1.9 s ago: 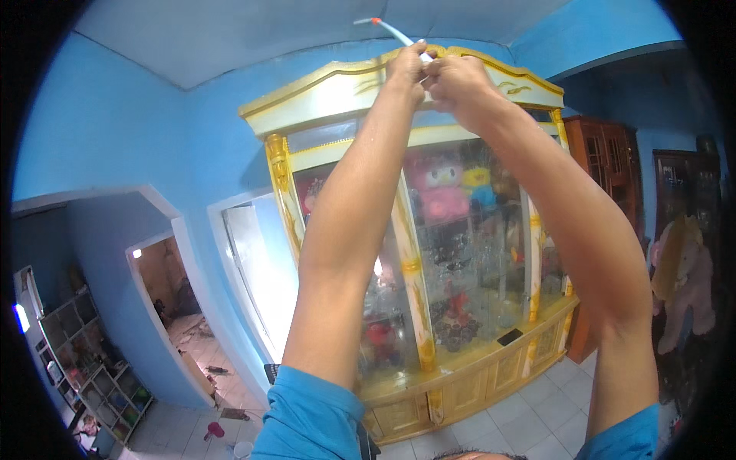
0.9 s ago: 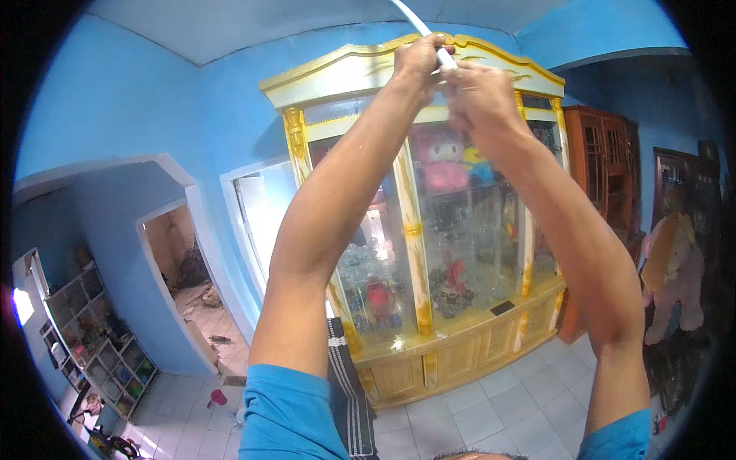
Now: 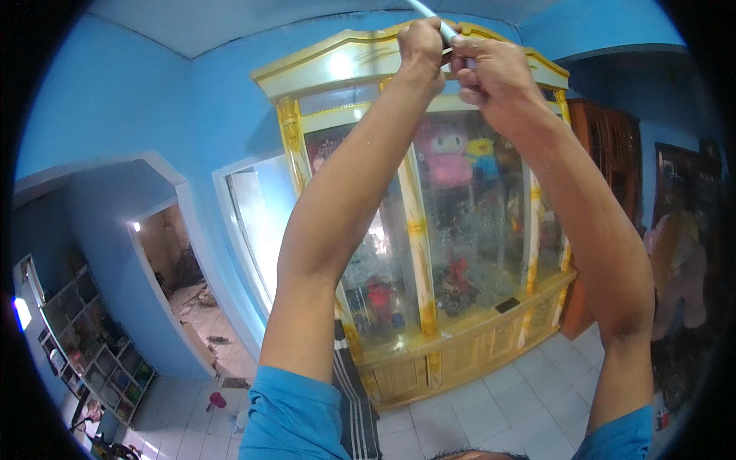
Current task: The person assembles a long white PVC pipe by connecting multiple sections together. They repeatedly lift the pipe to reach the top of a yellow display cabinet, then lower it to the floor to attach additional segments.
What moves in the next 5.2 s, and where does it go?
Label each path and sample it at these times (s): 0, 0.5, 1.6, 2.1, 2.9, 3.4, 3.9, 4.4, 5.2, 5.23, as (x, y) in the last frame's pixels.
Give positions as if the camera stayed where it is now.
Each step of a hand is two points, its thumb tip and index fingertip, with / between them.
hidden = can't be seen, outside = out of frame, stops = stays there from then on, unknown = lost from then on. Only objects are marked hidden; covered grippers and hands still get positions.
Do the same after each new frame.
long-pole paint roller with orange handle: (428, 14) hidden (394, 32) (442, 18) hidden hidden (598, 407) hidden hidden hidden

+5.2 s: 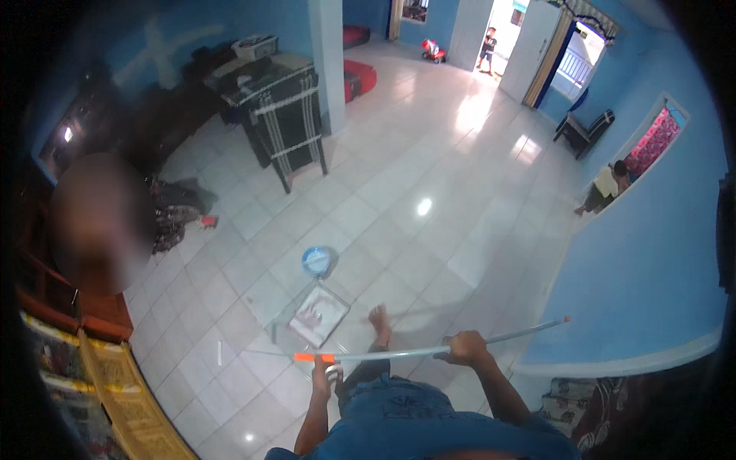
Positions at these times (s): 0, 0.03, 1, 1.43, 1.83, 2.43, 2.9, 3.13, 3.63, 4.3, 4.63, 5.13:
long-pole paint roller with orange handle: (408, 353) (409, 343) (408, 220) (406, 216) (388, 230) (363, 242) (371, 218) (377, 205) (375, 206) (364, 219) (380, 202) (371, 217)
left hand: (311, 353)/(329, 357) (314, 348)/(333, 352) (361, 331)/(366, 331) (442, 301)/(446, 300) (473, 297)/(472, 297) (494, 239)/(497, 243) (477, 247)/(476, 249) (470, 250)/(469, 249) (469, 243)/(468, 241) (472, 234)/(470, 232) (467, 230)/(468, 236) (468, 253)/(467, 252)
right hand: (436, 357)/(447, 348) (437, 348)/(449, 340) (426, 209)/(432, 209) (420, 197)/(422, 199) (400, 218)/(402, 216) (368, 235)/(366, 234) (380, 205)/(378, 205) (385, 188)/(385, 188) (383, 191)/(383, 190) (371, 211)/(369, 209) (385, 190)/(385, 189) (379, 204)/(378, 204)

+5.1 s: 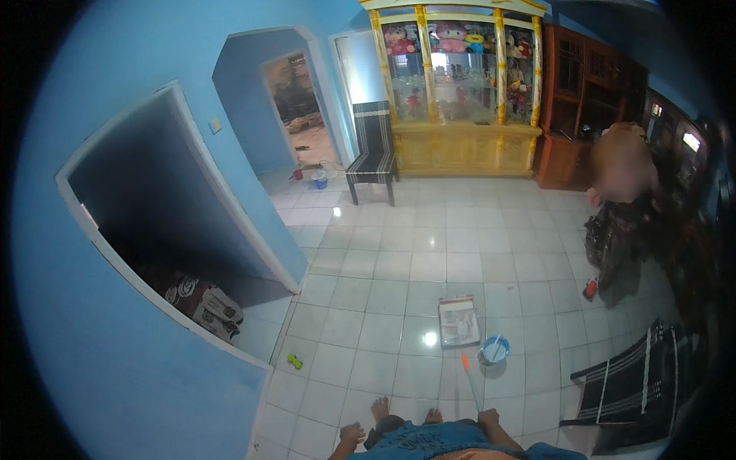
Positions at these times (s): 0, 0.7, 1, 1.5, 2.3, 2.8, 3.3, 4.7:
long-pole paint roller with orange handle: (477, 400) (474, 390) (482, 414) (475, 395) (477, 400) (485, 413) (486, 422) (452, 116)
left hand: (359, 423)/(361, 426) (361, 432)/(359, 429) (358, 425)/(358, 427) (360, 432)/(358, 432) (363, 435)/(360, 428) (370, 434)/(367, 433) (367, 416)/(364, 417) (443, 134)/(449, 137)
right hand: (480, 416)/(482, 417) (475, 407)/(478, 410) (490, 427)/(488, 433) (479, 405)/(478, 409) (479, 412)/(480, 421) (484, 444)/(487, 449) (481, 459)/outside (446, 252)/(453, 251)

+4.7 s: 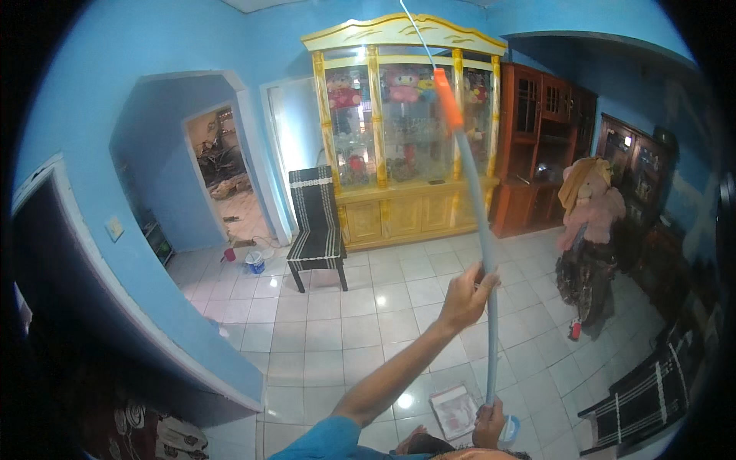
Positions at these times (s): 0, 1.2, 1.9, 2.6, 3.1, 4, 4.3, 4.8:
long-pole paint roller with orange handle: (483, 224) (471, 39) (437, 33) (446, 34) (483, 35) (414, 10) (452, 20) (439, 26)
left hand: (497, 273)/(495, 269) (461, 17)/(469, 20) (434, 16)/(436, 18) (446, 18)/(450, 18) (480, 16)/(484, 16) (427, 14)/(430, 14) (466, 22)/(465, 19) (456, 37)/(457, 31)
right hand: (487, 404)/(489, 396) (486, 62)/(485, 62) (438, 44)/(438, 50) (453, 47)/(451, 51) (496, 59)/(495, 58) (433, 39)/(430, 39) (478, 59)/(476, 56) (458, 83)/(457, 78)

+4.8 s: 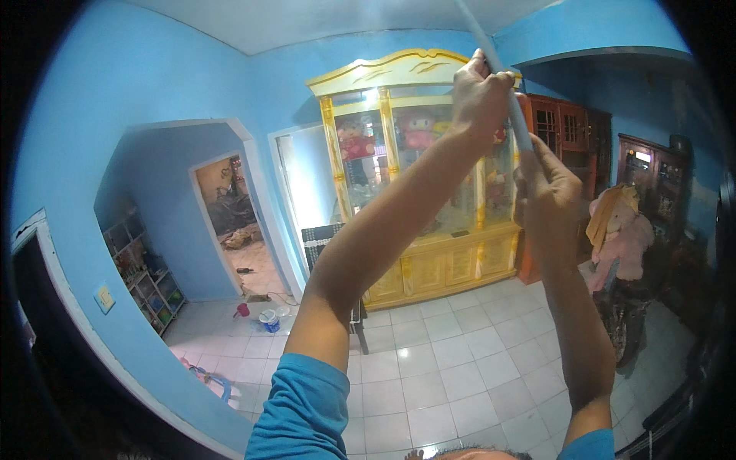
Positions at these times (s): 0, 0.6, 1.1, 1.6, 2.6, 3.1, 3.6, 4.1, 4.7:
long-pole paint roller with orange handle: (491, 55) (438, 56) (421, 48) (425, 10) outside outside outside outside outside
left hand: (514, 72)/(511, 62) (456, 79)/(449, 63) (426, 70)/(460, 75) (427, 24)/(460, 26) outside outside outside outside outside
right hand: (529, 149)/(521, 137) (468, 141)/(470, 128) (480, 258)/(495, 200) (493, 194)/(501, 124) (594, 263)/(632, 177) (607, 233)/(631, 141) (528, 85)/(525, 46) (560, 73)/(561, 40) (538, 84)/(542, 46)

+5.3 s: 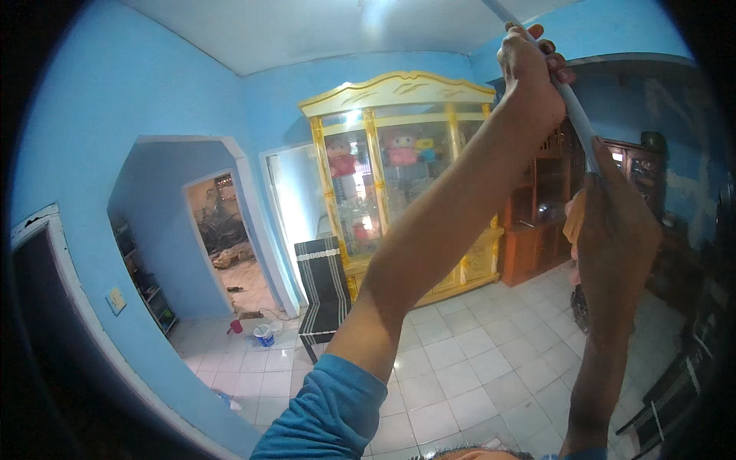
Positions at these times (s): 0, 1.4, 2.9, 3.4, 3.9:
long-pole paint roller with orange handle: (514, 25) (488, 43) (438, 117) (418, 100) (407, 122)
left hand: (505, 28)/(534, 30) (475, 28)/(500, 26) (447, 117)/(442, 111) (426, 100)/(424, 96) (411, 115)/(418, 116)
right hand: (595, 182)/(595, 148) (554, 195)/(557, 153) (476, 219)/(468, 239) (442, 167)/(431, 176) (415, 163)/(410, 170)

